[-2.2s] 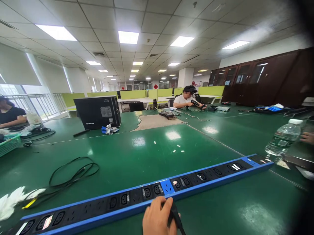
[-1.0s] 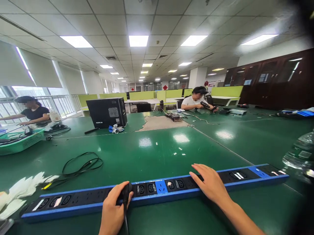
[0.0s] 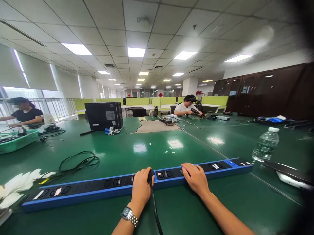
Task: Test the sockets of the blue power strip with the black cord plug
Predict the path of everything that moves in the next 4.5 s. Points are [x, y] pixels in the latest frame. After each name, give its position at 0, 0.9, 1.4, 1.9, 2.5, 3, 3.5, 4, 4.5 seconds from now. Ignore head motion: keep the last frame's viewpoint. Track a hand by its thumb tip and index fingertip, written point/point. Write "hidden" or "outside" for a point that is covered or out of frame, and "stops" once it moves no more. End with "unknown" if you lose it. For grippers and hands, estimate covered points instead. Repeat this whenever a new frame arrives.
black power cord with plug: [150, 176] [169, 172] [182, 171] [127, 172] [123, 177] [154, 176] [178, 171] [165, 161] [125, 181]
left hand: [153, 175]/[154, 170] [172, 172]/[170, 167] [181, 174]/[184, 168] [134, 171]/[130, 167] [134, 176]/[130, 172] [157, 175]/[156, 170] [180, 172]/[180, 167] [169, 164]/[165, 159] [130, 181]/[128, 175]

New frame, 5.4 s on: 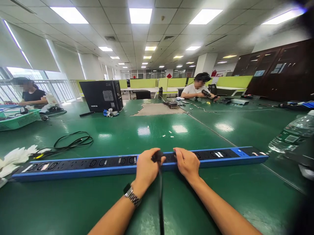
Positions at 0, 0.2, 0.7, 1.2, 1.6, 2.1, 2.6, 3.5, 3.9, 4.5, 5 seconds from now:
black power cord with plug: [158, 156] [170, 156] [171, 158] [147, 141] [107, 162] [134, 154] [144, 157] [172, 157] [108, 156] [122, 158] [140, 159]
left hand: [161, 157]/[159, 151] [173, 157]/[171, 152] [170, 159]/[173, 156] [150, 142]/[148, 139] [114, 162]/[114, 155] [137, 155]/[136, 149] [152, 158]/[151, 152] [172, 156]/[172, 153] [118, 154]/[116, 149] [128, 157]/[128, 151] [144, 160]/[144, 154]

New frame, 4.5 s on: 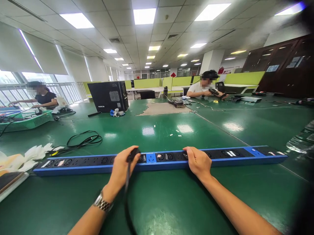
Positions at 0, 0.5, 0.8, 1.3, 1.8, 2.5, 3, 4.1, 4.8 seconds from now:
black power cord with plug: [132, 155] [149, 157] [164, 154] [181, 155] [177, 153] [182, 156] [111, 154] [147, 155] [175, 136]
left hand: [138, 154]/[138, 149] [154, 157]/[153, 152] [169, 155]/[166, 148] [184, 155]/[180, 151] [182, 154]/[180, 151] [181, 150]/[182, 147] [120, 151]/[120, 148] [153, 156]/[152, 150] [148, 167]/[145, 148]
right hand: [189, 149]/[183, 151] [191, 149]/[184, 151] [190, 148]/[183, 151] [190, 148]/[183, 152] [190, 148]/[183, 152] [189, 148]/[183, 153] [189, 148]/[183, 153] [188, 149]/[183, 153] [177, 135]/[170, 135]

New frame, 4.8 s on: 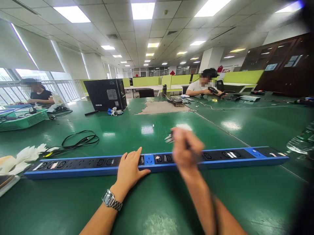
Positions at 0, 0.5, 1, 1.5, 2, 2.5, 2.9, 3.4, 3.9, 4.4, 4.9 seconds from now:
black power cord with plug: [174, 136] [189, 153] [183, 155] [181, 155] [181, 156] [187, 133] [122, 155] [134, 141] [149, 158] [160, 144] [186, 153]
left hand: [146, 168]/[142, 148] [147, 169]/[143, 150] [148, 168]/[144, 151] [149, 169]/[144, 151] [149, 169]/[145, 151] [164, 182]/[164, 168] [170, 188]/[173, 175] [172, 195]/[173, 171] [132, 175]/[130, 156] [134, 176]/[132, 155] [113, 171]/[108, 157]
right hand: [176, 135]/[169, 135] [181, 150]/[180, 151] [178, 153]/[178, 153] [176, 154]/[180, 156] [176, 154]/[178, 151] [184, 131]/[181, 131] [117, 154]/[123, 155] [126, 140]/[132, 141] [146, 157]/[150, 159] [157, 142]/[159, 143] [179, 152]/[181, 150]

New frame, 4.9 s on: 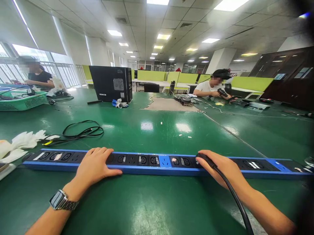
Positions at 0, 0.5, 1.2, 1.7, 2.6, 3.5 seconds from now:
black power cord with plug: [205, 159] [209, 139] [136, 151] [166, 159] [201, 160] [146, 156]
right hand: [198, 157]/[197, 155] [196, 144]/[195, 142] [136, 145]/[139, 145] [164, 160]/[165, 159] [197, 159]/[195, 157] [144, 154]/[148, 157]

